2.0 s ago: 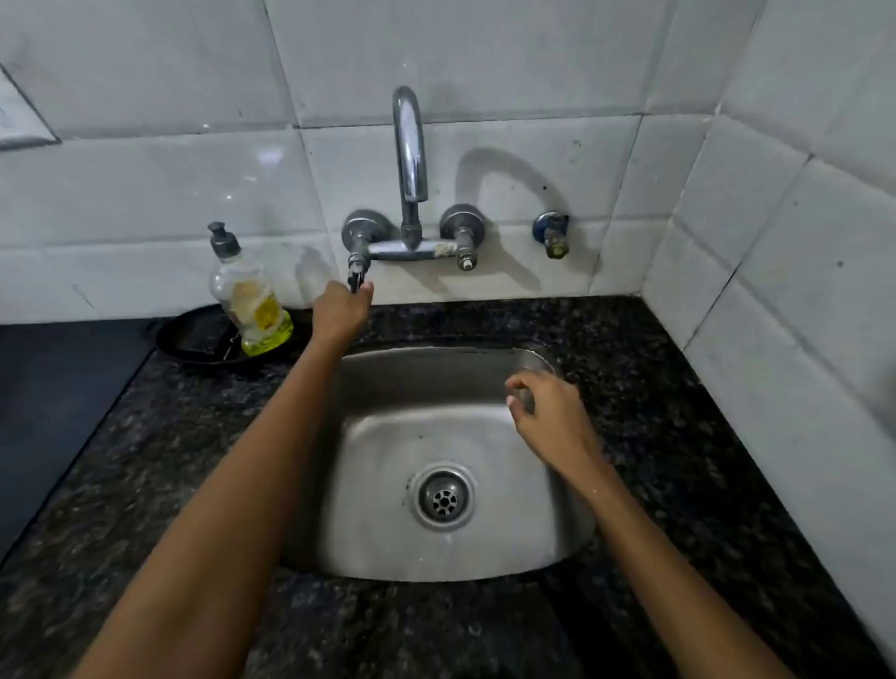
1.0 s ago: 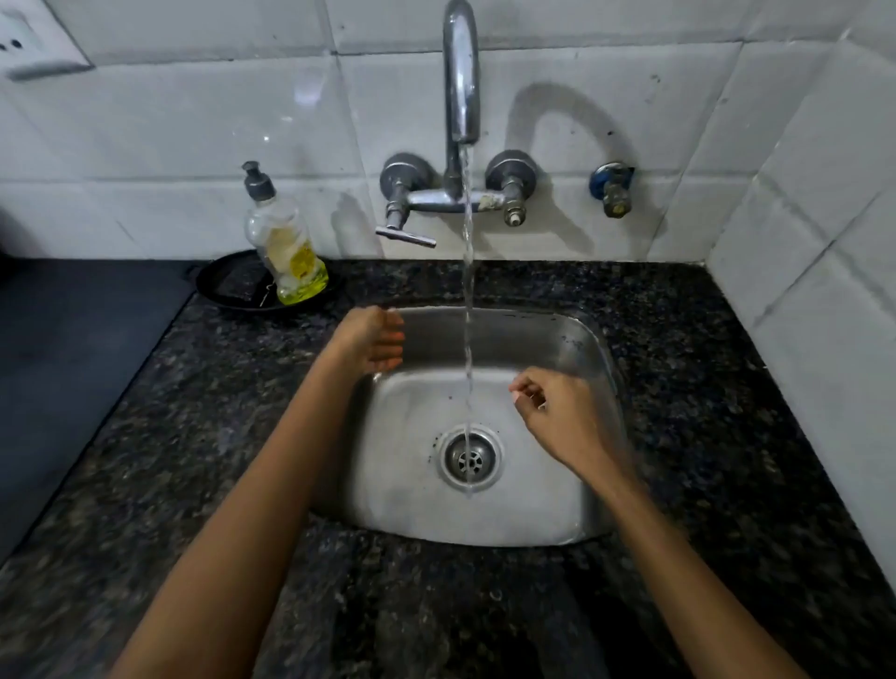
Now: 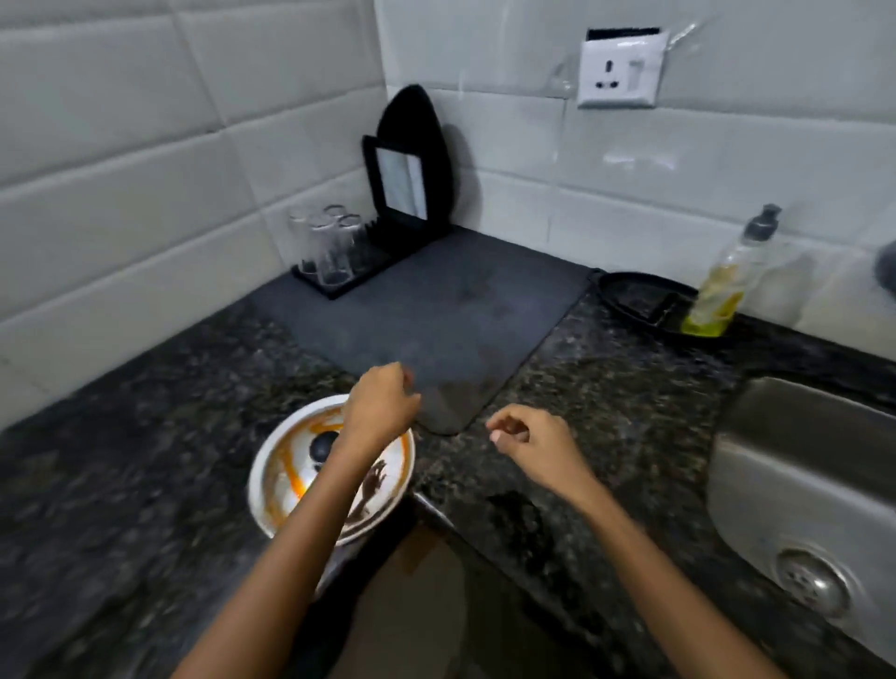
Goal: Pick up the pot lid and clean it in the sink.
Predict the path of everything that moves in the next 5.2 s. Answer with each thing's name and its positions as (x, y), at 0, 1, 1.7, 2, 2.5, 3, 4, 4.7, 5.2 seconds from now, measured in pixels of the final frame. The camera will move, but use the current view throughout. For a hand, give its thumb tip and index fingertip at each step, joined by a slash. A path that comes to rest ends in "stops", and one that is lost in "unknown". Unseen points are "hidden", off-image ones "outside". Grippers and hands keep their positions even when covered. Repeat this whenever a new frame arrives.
glass pot lid with steel rim and black knob: (330, 466) (334, 456) (687, 399) outside outside outside outside outside (890, 465)
left hand: (413, 397)/(409, 386) (335, 423)/(312, 428) (644, 409)/(682, 416) (780, 407)/(852, 441) (845, 427)/(891, 446) (816, 433)/(854, 445) (812, 451)/(829, 456) (808, 455)/(830, 462) (772, 444)/(793, 440)
right hand: (496, 435)/(490, 429) (432, 406)/(426, 397) (833, 450)/(803, 456) outside outside outside (878, 506)/(865, 465) (863, 463)/(857, 424) outside

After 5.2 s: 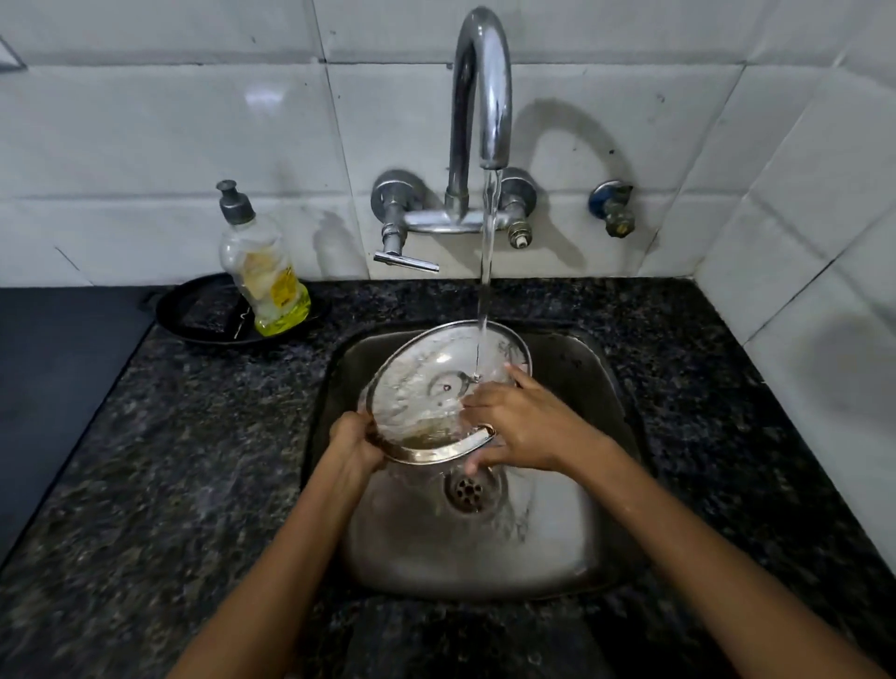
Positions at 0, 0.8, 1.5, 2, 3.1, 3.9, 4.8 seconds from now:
glass pot lid with steel rim and black knob: (447, 391) (473, 395) (460, 388) (472, 386) (479, 385) (478, 414) (497, 405)
left hand: (371, 417)/(390, 400) (454, 333)/(453, 344) (447, 338)/(454, 333) (447, 338)/(455, 335) (412, 333)/(434, 352) (404, 400)/(414, 395) (416, 393)/(427, 415)
right hand: (465, 457)/(458, 415) (462, 320)/(466, 314) (468, 310)/(476, 316) (457, 319)/(485, 325) (474, 302)/(486, 286) (450, 371)/(444, 347) (532, 352)/(528, 362)

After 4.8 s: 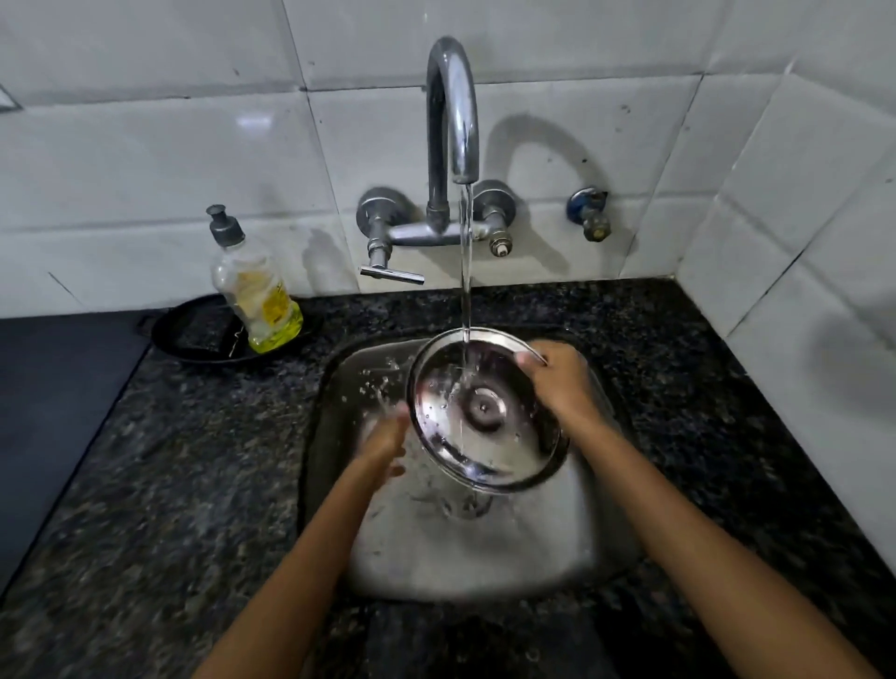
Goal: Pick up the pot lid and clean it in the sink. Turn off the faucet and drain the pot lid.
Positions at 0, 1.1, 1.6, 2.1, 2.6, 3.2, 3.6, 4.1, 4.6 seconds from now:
glass pot lid with steel rim and black knob: (487, 409) (454, 415) (443, 407) (472, 404) (473, 416) (457, 399) (466, 361) (472, 340) (475, 338)
chrome faucet lever handle: (392, 274) (392, 274) (392, 274) (386, 276) (377, 287) stops
left hand: (408, 401)/(420, 423) (388, 440)/(390, 435) (379, 327)/(391, 338) (406, 268)/(389, 281) (456, 331)/(431, 339) (424, 365)/(429, 347) (409, 321)/(419, 301) (409, 295)/(422, 281) (409, 292)/(418, 280)
right hand: (518, 356)/(514, 366) (458, 492)/(471, 450) (463, 356)/(473, 354) (492, 354)/(480, 349) (494, 370)/(497, 362) (524, 367)/(537, 326) (528, 347)/(532, 334) (540, 320)/(545, 300) (546, 315)/(555, 295)

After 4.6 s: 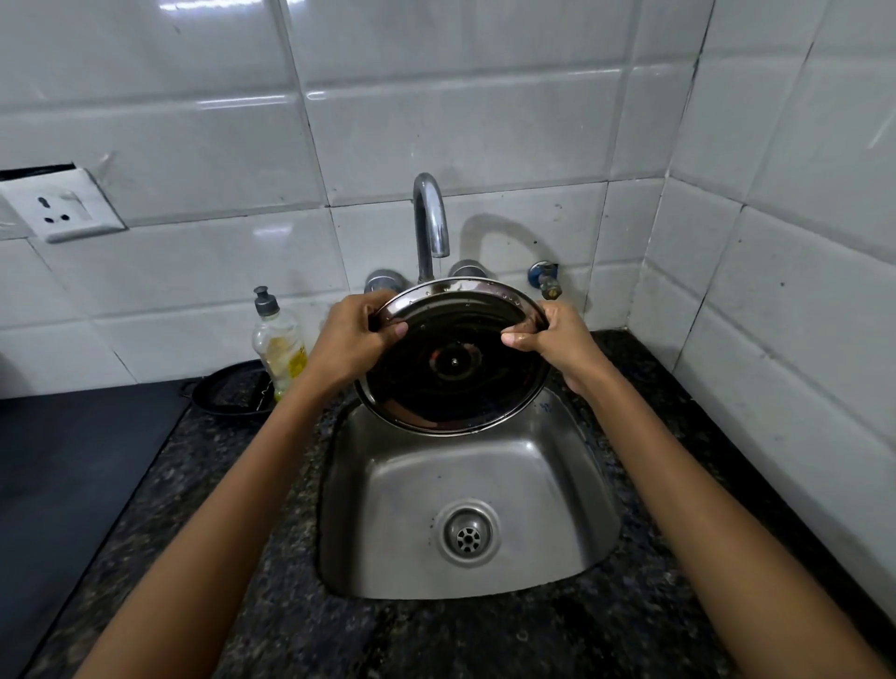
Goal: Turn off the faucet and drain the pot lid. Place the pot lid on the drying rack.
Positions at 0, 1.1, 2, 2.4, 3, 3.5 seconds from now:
glass pot lid with steel rim and black knob: (452, 357) (457, 357) (311, 413) outside outside outside
left hand: (405, 327)/(410, 319) (410, 328)/(415, 316) (244, 423)/(242, 418) outside outside outside
right hand: (502, 340)/(505, 324) (506, 342)/(515, 325) (370, 491)/(355, 410) (62, 484)/(62, 476) outside outside

